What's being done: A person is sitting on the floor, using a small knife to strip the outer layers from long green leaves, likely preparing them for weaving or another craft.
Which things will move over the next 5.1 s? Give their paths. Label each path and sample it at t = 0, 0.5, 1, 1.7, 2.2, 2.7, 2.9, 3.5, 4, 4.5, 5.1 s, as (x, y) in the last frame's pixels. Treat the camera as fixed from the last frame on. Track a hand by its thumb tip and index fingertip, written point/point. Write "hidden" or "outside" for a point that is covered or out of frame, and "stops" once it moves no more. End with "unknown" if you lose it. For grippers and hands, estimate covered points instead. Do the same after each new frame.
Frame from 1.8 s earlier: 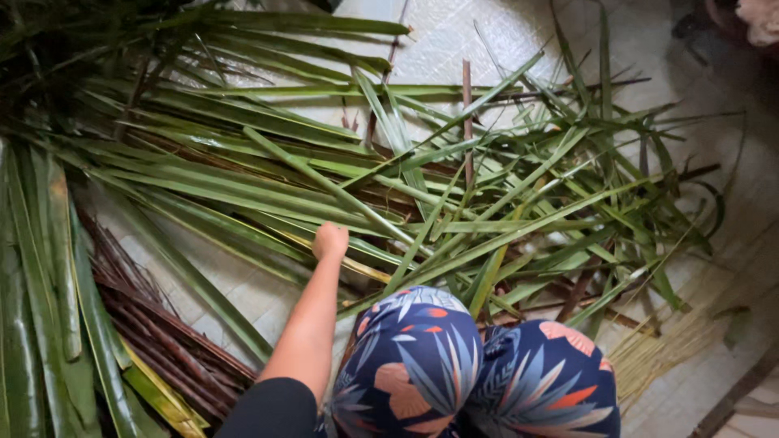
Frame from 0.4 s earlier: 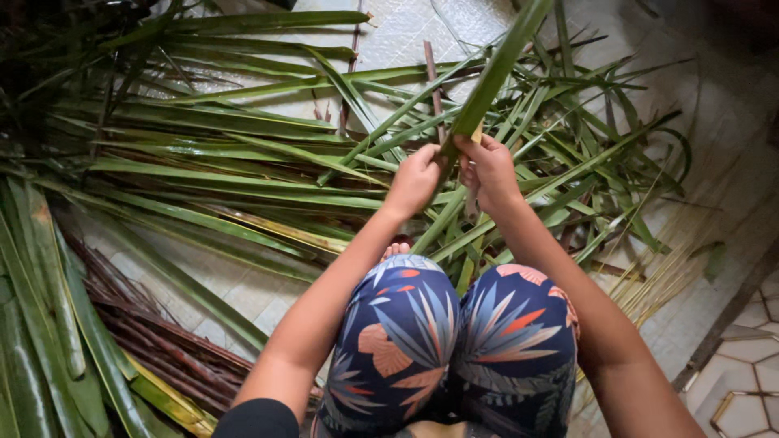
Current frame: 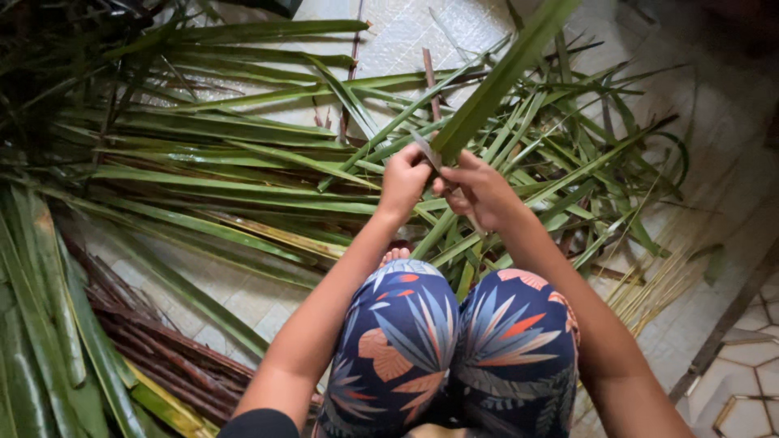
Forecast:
small knife: (448, 180) (453, 182) (444, 171) (455, 173) (501, 184) (486, 175) (458, 182) (485, 165) (475, 170) (551, 170) (501, 197)
long green palm leaf: (502, 75) (497, 79) (486, 85) (472, 84) (468, 85) (439, 88) (456, 91) (490, 110) (485, 111) (509, 126) (462, 116)
left hand: (425, 160)/(437, 152) (431, 160)/(440, 161) (436, 164)/(439, 170) (441, 167)/(438, 176) (430, 166)/(435, 170) (415, 158)/(421, 163) (423, 161)/(429, 167) (443, 177)/(444, 179) (445, 175)/(448, 171) (432, 205)/(436, 204) (432, 170)/(440, 160)
right hand: (441, 170)/(439, 152) (448, 171)/(441, 157) (447, 167)/(438, 153) (454, 168)/(446, 153) (496, 147)/(500, 158) (479, 162)/(469, 142) (452, 177)/(439, 150) (479, 149)/(476, 138) (466, 157)/(463, 152) (563, 132)/(564, 118) (483, 169)/(473, 134)

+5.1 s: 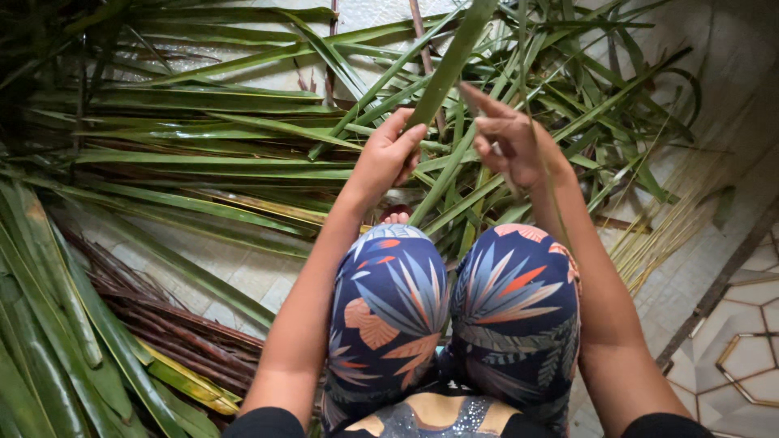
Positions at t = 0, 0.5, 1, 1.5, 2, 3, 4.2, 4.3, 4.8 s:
small knife: (497, 152) (449, 136) (484, 116) (484, 135) (468, 130) (467, 136) (466, 151) (464, 147) (505, 132)
long green palm leaf: (450, 63) (452, 61) (469, 69) (471, 68) (458, 77) (461, 77) (464, 82) (466, 80) (469, 97)
left hand: (421, 127)/(429, 115) (427, 130)/(432, 122) (405, 144)/(413, 133) (426, 130)/(429, 119) (431, 135)/(431, 122) (429, 139)/(436, 124) (427, 136)/(435, 127) (428, 135)/(436, 121) (418, 165)/(425, 156)
right hand: (475, 122)/(464, 83) (449, 144)/(430, 108) (477, 104)/(470, 75) (482, 104)/(478, 75) (468, 117)/(465, 87) (463, 128)/(456, 103) (461, 139)/(446, 111) (458, 138)/(444, 110) (496, 106)/(490, 91)

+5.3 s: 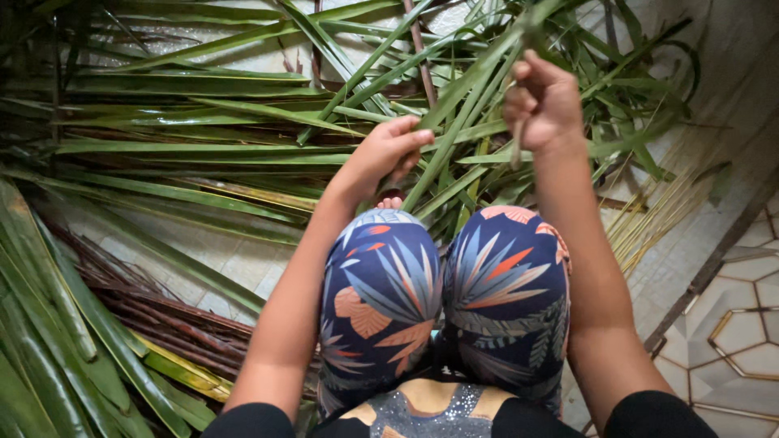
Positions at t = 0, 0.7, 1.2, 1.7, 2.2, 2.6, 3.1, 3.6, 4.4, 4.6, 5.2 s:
small knife: (521, 95) (502, 99) (527, 98) (514, 103) (497, 108) (508, 100) (491, 108) (530, 105) (490, 126) (485, 123) (474, 116)
long green palm leaf: (475, 75) (471, 74) (484, 79) (474, 87) (473, 92) (464, 105) (467, 114) (469, 104) (472, 102) (468, 107) (463, 100)
left hand: (430, 136)/(427, 143) (423, 138)/(425, 144) (431, 147)/(429, 150) (417, 159)/(431, 158) (441, 134)/(448, 129) (420, 155)/(415, 160) (475, 103)/(479, 111) (391, 158)/(408, 143) (474, 94)/(468, 100) (466, 98)/(460, 111) (457, 95)/(461, 104)
right hand: (524, 55)/(528, 63) (495, 81)/(489, 57) (527, 69)/(536, 80) (512, 72)/(506, 58) (494, 73)/(485, 49) (505, 76)/(494, 60) (489, 84)/(474, 66) (529, 83)/(522, 72) (488, 98)/(480, 109) (480, 103)/(475, 73) (471, 106)/(468, 78)

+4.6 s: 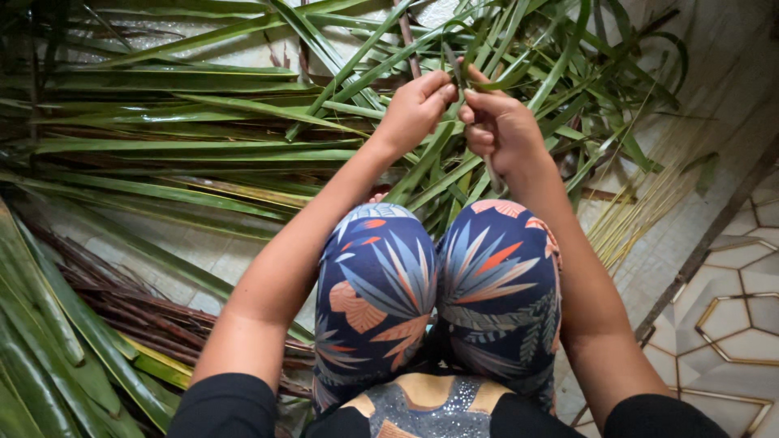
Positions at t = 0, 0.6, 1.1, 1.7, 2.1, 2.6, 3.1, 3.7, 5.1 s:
small knife: (472, 116) (461, 109) (515, 112) (485, 103) (624, 35) (451, 124) (484, 104) (445, 135) (468, 122)
long green palm leaf: (455, 100) (450, 93) (477, 95) (470, 81) (483, 108) (466, 77) (475, 78) (471, 66) (466, 76)
left hand: (452, 90)/(448, 104) (444, 87)/(449, 97) (431, 116)/(423, 123) (454, 74)/(437, 27) (380, 190)/(373, 202) (427, 140)/(428, 108) (389, 155)/(390, 126) (426, 117)/(431, 111) (421, 134)/(421, 146)
right hand: (467, 95)/(461, 65) (458, 98)/(454, 70) (516, 83)/(515, 70) (469, 79)/(462, 91) outside (439, 100)/(442, 108) (479, 76)/(473, 81) (433, 126)/(441, 119) (461, 103)/(461, 80)

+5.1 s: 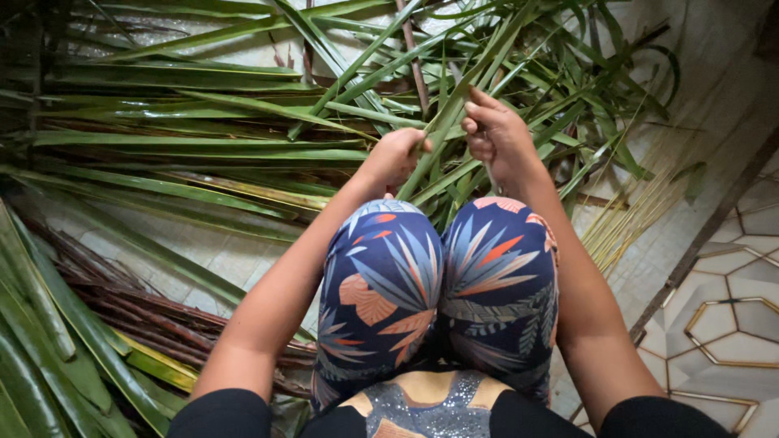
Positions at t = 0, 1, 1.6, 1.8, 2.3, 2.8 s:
small knife: (473, 124) (498, 127) (502, 121) (496, 122) (488, 128) (522, 115)
long green palm leaf: (472, 79) (489, 69) (475, 86) (467, 82) (465, 96) (488, 77)
left hand: (427, 135)/(426, 147) (413, 131)/(417, 118) (417, 138)/(432, 144) (402, 154)/(421, 140) (424, 134)/(427, 146) (407, 130)/(419, 124)
right hand: (467, 106)/(467, 83) (491, 96)/(488, 77) (498, 85)/(490, 67) (490, 93)/(484, 75) (481, 103)/(473, 76) (525, 86)/(521, 71)

